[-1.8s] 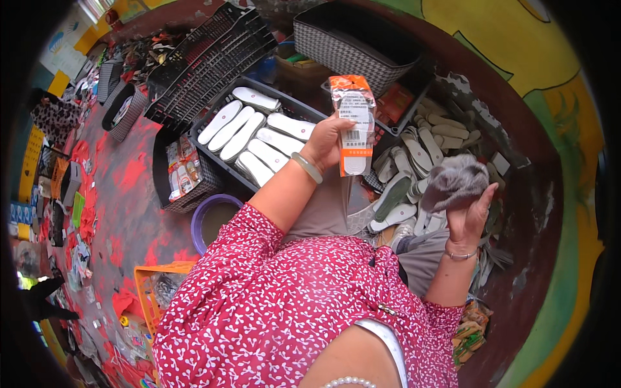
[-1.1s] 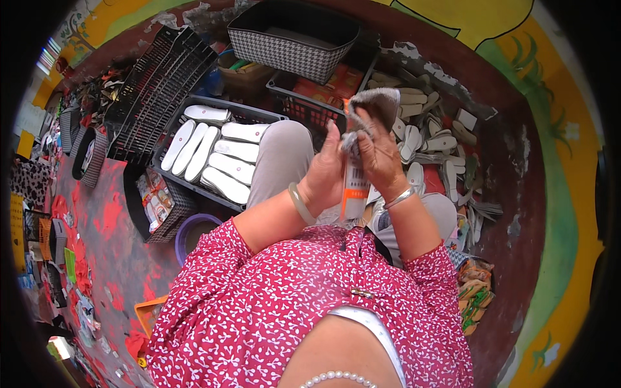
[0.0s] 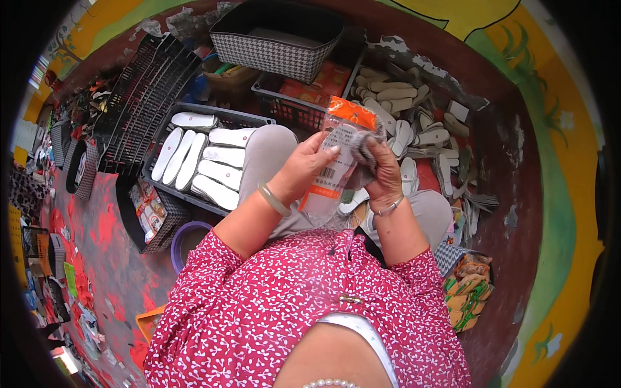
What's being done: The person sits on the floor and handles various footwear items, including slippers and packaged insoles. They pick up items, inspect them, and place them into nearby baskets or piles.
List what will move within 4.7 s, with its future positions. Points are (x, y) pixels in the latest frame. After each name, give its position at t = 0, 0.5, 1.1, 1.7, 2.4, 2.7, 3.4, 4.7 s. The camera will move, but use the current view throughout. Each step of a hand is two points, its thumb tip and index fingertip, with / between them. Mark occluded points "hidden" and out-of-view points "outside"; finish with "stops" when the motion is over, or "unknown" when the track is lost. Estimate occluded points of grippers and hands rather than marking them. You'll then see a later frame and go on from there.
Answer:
orange and clear insole packet: (337, 157) (343, 170) (320, 132) (347, 106) (303, 124) (194, 178) (120, 229) (163, 211)
grey cloth: (363, 158) (395, 140) (326, 126) (364, 152) (378, 142) (332, 155) (288, 141) (294, 159)
left hand: (337, 149)/(346, 135) (344, 164)/(353, 151) (314, 112)/(331, 109) (316, 111)/(325, 111) (308, 124)/(318, 104) (329, 192)/(341, 187) (118, 233)/(114, 229) (171, 221)/(170, 221)
right hand: (371, 138)/(363, 126) (413, 127)/(407, 125) (325, 140)/(317, 126) (388, 129)/(385, 120) (387, 147)/(381, 130) (330, 126)/(326, 126) (294, 121)/(290, 125) (307, 143)/(307, 146)

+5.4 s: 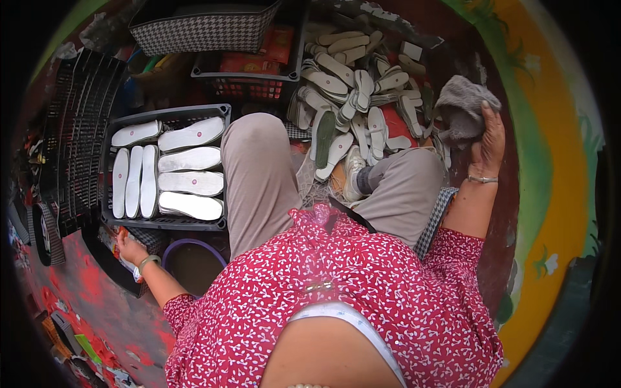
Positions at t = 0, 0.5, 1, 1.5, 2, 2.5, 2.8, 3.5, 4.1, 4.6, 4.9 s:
grey cloth: (464, 107) (432, 127) (436, 136) (438, 144) (420, 130) (333, 98) (281, 51) hidden hidden (279, 62) (279, 62)
green and white insole: (324, 138) (324, 138) (308, 148) (311, 150) (362, 77) (247, 15) (223, 17) (329, 46) (384, 44) (318, 51) (324, 48)
white insole: (315, 134) (315, 134) (301, 131) (305, 133) (342, 51) (214, 12) (194, 19) (307, 32) (301, 40) (311, 52) (319, 51)
left hand: (124, 237)/(122, 231) (254, 77)/(263, 65) (305, 142)/(295, 141) (311, 145)/(302, 140) (354, 67)/(357, 59) (235, 9)/(229, 2) (210, 11)/(204, 6) (315, 28)/(320, 28) (306, 19)/(332, 17) (314, 35)/(333, 39) (306, 31)/(317, 39)
right hand: (488, 105)/(484, 95) (455, 112)/(456, 102) (467, 138)/(465, 127) (469, 147)/(462, 134) (456, 114)/(439, 116) (339, 49)/(332, 62) (298, 36)/(287, 41) (334, 56)/(333, 55) (395, 42)/(391, 38) (327, 55)/(327, 40) (329, 49)/(322, 47)

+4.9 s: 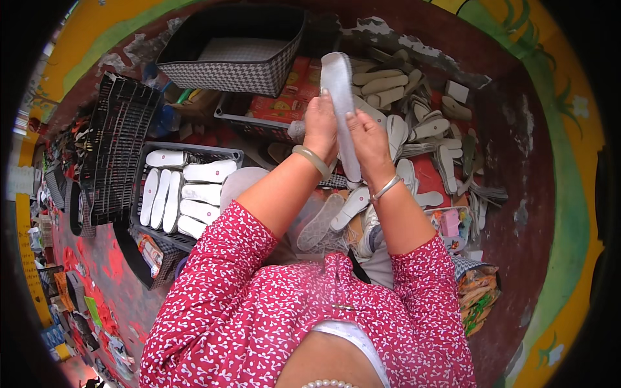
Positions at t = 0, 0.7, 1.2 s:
green and white insole: (343, 114) (347, 106) (329, 103)
left hand: (328, 91)/(340, 98) (324, 68)/(338, 57) (327, 85)/(331, 73)
right hand: (348, 116)/(342, 111) (370, 130)/(358, 129) (412, 162)/(409, 161)

